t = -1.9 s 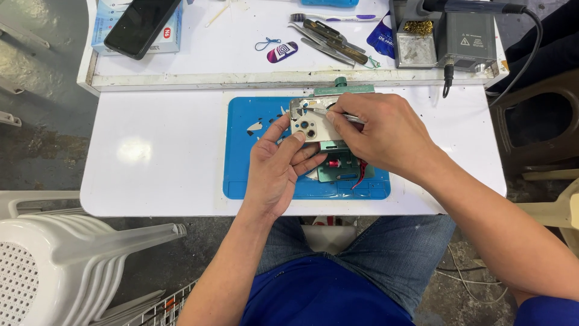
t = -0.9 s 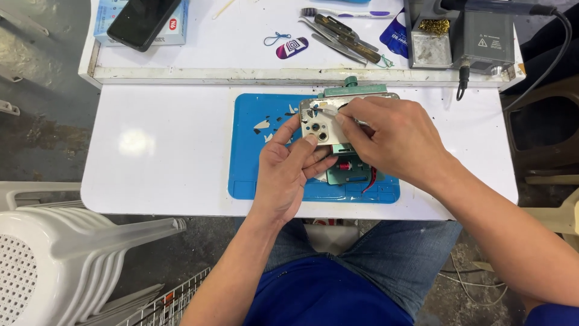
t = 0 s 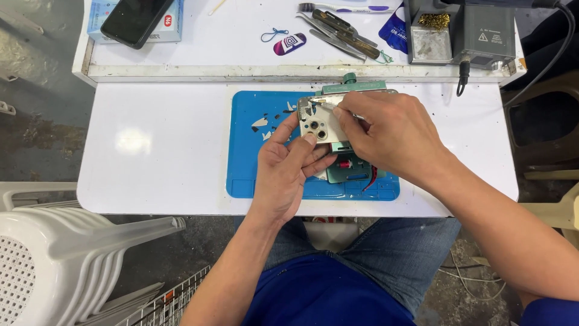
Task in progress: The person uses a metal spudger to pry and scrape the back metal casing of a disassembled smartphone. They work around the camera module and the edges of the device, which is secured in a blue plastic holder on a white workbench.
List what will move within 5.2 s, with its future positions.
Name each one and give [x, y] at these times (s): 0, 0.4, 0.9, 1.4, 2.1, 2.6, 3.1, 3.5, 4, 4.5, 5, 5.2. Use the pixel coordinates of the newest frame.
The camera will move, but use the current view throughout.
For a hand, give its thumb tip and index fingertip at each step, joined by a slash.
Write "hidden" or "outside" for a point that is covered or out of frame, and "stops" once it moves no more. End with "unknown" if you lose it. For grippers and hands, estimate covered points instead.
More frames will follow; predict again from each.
thin metal spudger blade: [349, 112] [344, 104] [346, 90] [343, 92] [345, 93] [346, 93] [345, 92] [346, 94] [346, 95] stops
right hand: [347, 112]/[341, 123] [357, 99]/[350, 108] [330, 90]/[351, 99] [328, 92]/[349, 100] [331, 91]/[354, 104] [335, 90]/[359, 105] [333, 92]/[356, 105] [332, 93]/[351, 101] [331, 95]/[351, 102] [328, 92]/[354, 102] [327, 91]/[352, 102] [324, 92]/[348, 104]

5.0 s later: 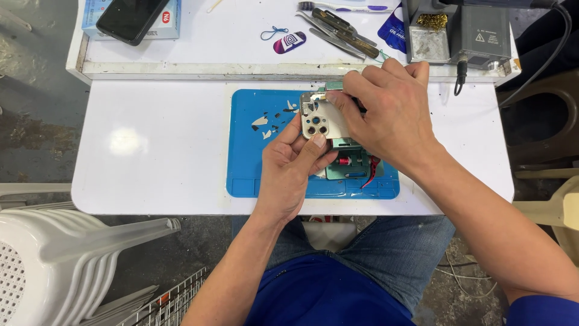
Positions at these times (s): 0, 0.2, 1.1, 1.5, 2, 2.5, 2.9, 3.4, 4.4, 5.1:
thin metal spudger blade: [347, 96] [346, 97] [357, 112] [355, 111] [357, 108] [356, 109] [356, 108] [356, 108] [353, 105] [340, 106]
left hand: [319, 140]/[298, 112] [319, 140]/[298, 112] [320, 138]/[310, 107] [319, 138]/[308, 107] [320, 139]/[311, 108] stops
right hand: [330, 89]/[355, 101] [327, 90]/[351, 103] [349, 110]/[342, 104] [349, 110]/[340, 108] [351, 111]/[340, 105] [349, 111]/[338, 105] [350, 110]/[342, 107] [352, 110]/[341, 104] [350, 107]/[340, 100] [347, 113]/[338, 108]

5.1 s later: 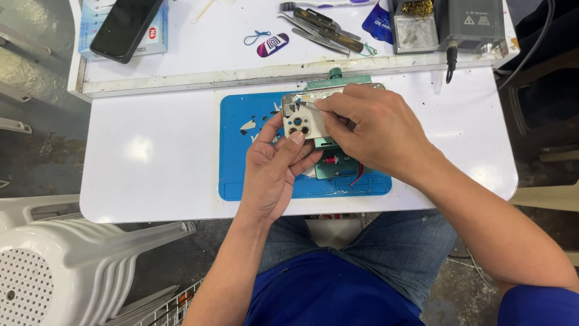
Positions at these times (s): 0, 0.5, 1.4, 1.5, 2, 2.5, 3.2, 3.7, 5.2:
thin metal spudger blade: [318, 107] [314, 106] [311, 106] [311, 104] [310, 106] [325, 89] [311, 95] stops
right hand: [326, 113]/[317, 109] [330, 114]/[320, 109] [326, 113]/[317, 111] [329, 113]/[319, 106] [324, 112]/[315, 110] [337, 75]/[334, 81] [312, 93]/[330, 94] stops

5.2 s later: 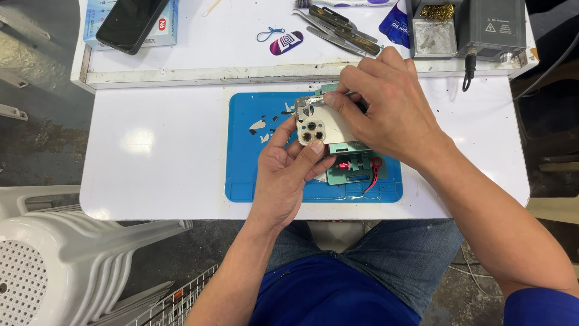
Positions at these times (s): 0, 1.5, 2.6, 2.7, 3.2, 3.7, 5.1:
white smartphone in green clamp fixture: [341, 128] [337, 133] [348, 85] [351, 83] [344, 127] [337, 124] [339, 125]
thin metal spudger blade: [327, 98] [391, 188] [470, 149] [469, 149] [533, 71] outside [413, 133]
left hand: [318, 145]/[309, 112] [382, 105]/[337, 77] [335, 122]/[380, 93] [329, 111]/[375, 75] [326, 165]/[340, 82] [537, 274]/outside [334, 162]/[342, 79]
right hand: [330, 95]/[350, 102] [377, 191]/[348, 177] [458, 137]/[440, 144] [456, 138]/[446, 144] [521, 77]/[513, 80] [558, 82]/[545, 88] [423, 144]/[420, 133]

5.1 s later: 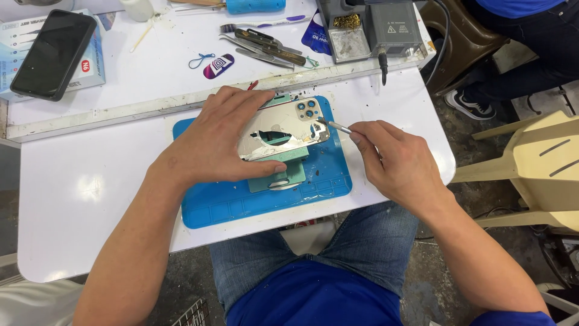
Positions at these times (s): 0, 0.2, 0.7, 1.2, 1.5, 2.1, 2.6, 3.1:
left hand: [282, 170]/[275, 94] [282, 169]/[281, 95] [279, 167]/[290, 125] stops

